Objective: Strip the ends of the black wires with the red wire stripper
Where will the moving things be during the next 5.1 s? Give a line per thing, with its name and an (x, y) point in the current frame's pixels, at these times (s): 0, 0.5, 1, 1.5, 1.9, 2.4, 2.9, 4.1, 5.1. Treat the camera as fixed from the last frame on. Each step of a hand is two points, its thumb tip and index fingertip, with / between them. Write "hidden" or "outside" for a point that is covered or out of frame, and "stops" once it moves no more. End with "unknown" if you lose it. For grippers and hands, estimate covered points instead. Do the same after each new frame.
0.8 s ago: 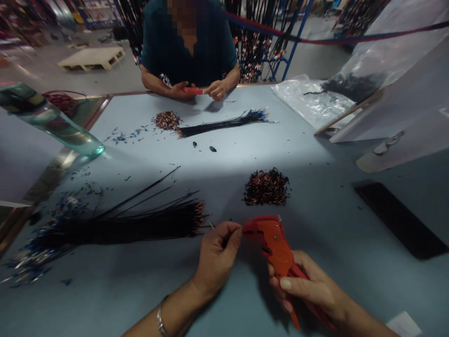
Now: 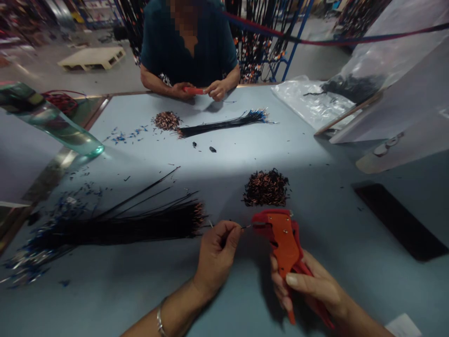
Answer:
red and orange wire stripper: (287, 249) (282, 240) (293, 250) (263, 261) stops
black wire with metal tip: (227, 235) (226, 234) (229, 233) (218, 231) (218, 230) (220, 230) (217, 231) (221, 228) (220, 242)
left hand: (239, 228)/(241, 238) (236, 226)/(235, 241) (242, 230)/(245, 238) (253, 247)/(246, 250) (259, 257)/(252, 248) (261, 258)/(255, 256) (262, 259)/(253, 259) (264, 258)/(262, 263) (244, 238)/(243, 235)
right hand: (285, 278)/(271, 268) (288, 271)/(266, 255) (282, 278)/(276, 267) (272, 263)/(260, 237) (275, 259)/(264, 234) (277, 263)/(264, 238) (277, 264)/(264, 239) (277, 262)/(263, 243) (274, 260)/(260, 238)

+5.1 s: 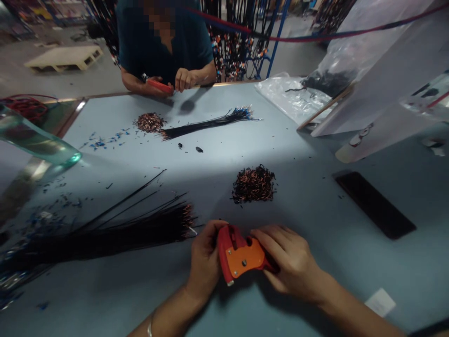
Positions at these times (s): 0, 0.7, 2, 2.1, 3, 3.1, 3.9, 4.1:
red and orange wire stripper: (253, 255) (280, 225) (263, 248) (263, 246) (268, 240) (270, 239) (266, 263) (276, 261)
black wire with metal tip: (210, 243) (213, 237) (213, 235) (213, 234) (217, 232) (219, 232) (218, 235) (218, 236)
left hand: (234, 237)/(233, 234) (225, 228)/(230, 229) (222, 227)/(227, 230) (222, 228)/(227, 231) (225, 228)/(229, 226) (227, 229)/(231, 231) (230, 230)/(232, 237) (231, 231)/(234, 237)
right hand: (264, 255)/(249, 235) (292, 254)/(265, 240) (273, 262)/(254, 268) (270, 260)/(253, 265) (285, 268)/(257, 255) (284, 266)/(257, 253) (270, 270)/(258, 235) (274, 278)/(260, 248)

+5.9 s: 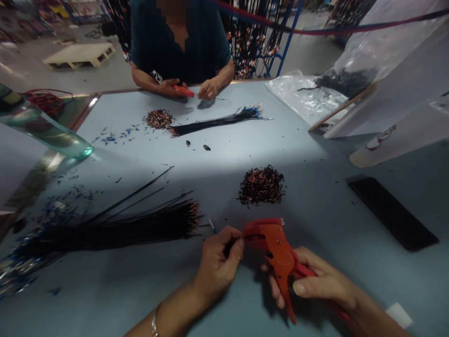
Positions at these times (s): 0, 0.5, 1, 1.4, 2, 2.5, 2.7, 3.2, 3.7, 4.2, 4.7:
red and orange wire stripper: (282, 256) (283, 258) (284, 258) (283, 256) (283, 256) (284, 255) (288, 248) (286, 241) (261, 263) (261, 259) (264, 263)
black wire with metal tip: (229, 242) (230, 243) (229, 243) (228, 241) (227, 242) (227, 240) (227, 237) (227, 236) (215, 227) (219, 228) (221, 228)
left hand: (242, 238)/(243, 251) (242, 239)/(243, 251) (242, 238)/(244, 251) (243, 236)/(243, 249) (241, 237)/(243, 248) (240, 234)/(242, 245) (240, 233)/(240, 244) (240, 233)/(244, 239) (246, 246)/(245, 250) (258, 263)/(249, 259) (260, 261)/(254, 263)
right hand: (297, 292)/(267, 273) (293, 293)/(273, 281) (287, 290)/(276, 283) (287, 288)/(277, 284) (283, 290)/(277, 287) (281, 285)/(281, 288) (292, 278)/(275, 270) (287, 276)/(268, 257) (271, 267)/(259, 241) stops

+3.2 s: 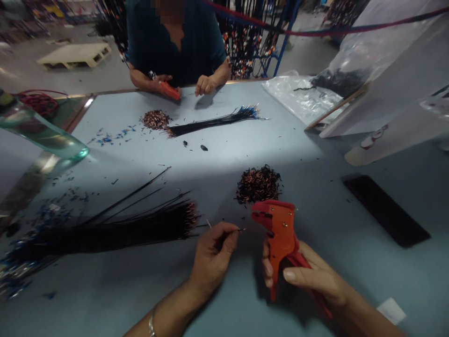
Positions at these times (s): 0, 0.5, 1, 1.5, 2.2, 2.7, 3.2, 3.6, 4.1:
red and orange wire stripper: (283, 240) (259, 262) (258, 258) stops
black wire with metal tip: (224, 236) (212, 227) (216, 228) (219, 228) (221, 229) (223, 230) (223, 230) (223, 230) (218, 236)
left hand: (237, 232)/(241, 238) (244, 245)/(242, 249) (255, 262)/(247, 259) (257, 260)/(251, 263) (257, 261)/(249, 265) (259, 264)/(255, 267) (256, 265)/(255, 268) (258, 261)/(260, 262) (235, 231)/(236, 236)
right hand: (284, 274)/(265, 256) (268, 266)/(256, 241) (268, 261)/(256, 237) (269, 263)/(257, 239) (269, 261)/(258, 239) (274, 262)/(260, 244) (272, 259)/(259, 247) (274, 259)/(260, 248) (269, 259)/(258, 239)

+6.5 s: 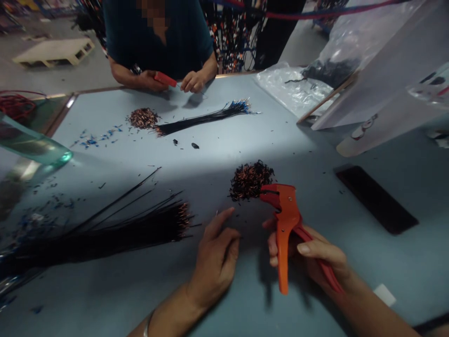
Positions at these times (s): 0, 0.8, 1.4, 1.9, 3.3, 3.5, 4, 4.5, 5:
red and orange wire stripper: (288, 218) (286, 219) (284, 220) (278, 229) (268, 251) (269, 252) (273, 255) (274, 261) (274, 259)
black wire with metal tip: (226, 247) (226, 235) (228, 238) (221, 234) (223, 239) (223, 240) (222, 243) (221, 247) (220, 246)
left hand: (236, 239)/(242, 243) (235, 238)/(241, 243) (233, 236)/(241, 238) (224, 232)/(232, 231) (227, 234)/(234, 240) (227, 235)/(235, 242) (229, 239)/(236, 247) stops
right hand: (296, 247)/(268, 226) (293, 248)/(266, 228) (292, 253)/(264, 229) (299, 263)/(260, 237) (291, 303)/(263, 287) (291, 302)/(249, 261) (290, 302)/(260, 280) (281, 304)/(266, 285) (277, 303)/(267, 288)

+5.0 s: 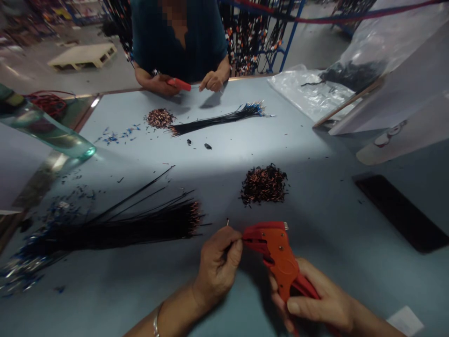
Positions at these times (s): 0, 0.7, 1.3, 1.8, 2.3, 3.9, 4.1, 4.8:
red and orange wire stripper: (285, 265) (283, 268) (283, 248) (283, 247) (279, 263) (286, 266) (286, 266) (286, 286)
black wire with metal tip: (230, 246) (228, 247) (227, 237) (231, 239) (232, 244) (231, 250) (232, 250) (228, 240)
left hand: (239, 240)/(245, 252) (238, 241)/(245, 254) (233, 234)/(240, 243) (232, 234)/(243, 244) (230, 232)/(240, 233) (239, 245)/(242, 252) (240, 245)/(244, 250) (236, 236)/(238, 242)
right hand: (288, 310)/(276, 294) (278, 305)/(278, 299) (299, 298)/(270, 271) (295, 297)/(268, 267) (293, 323)/(266, 286) (294, 314)/(281, 297) (294, 313)/(287, 302) (296, 286)/(274, 259)

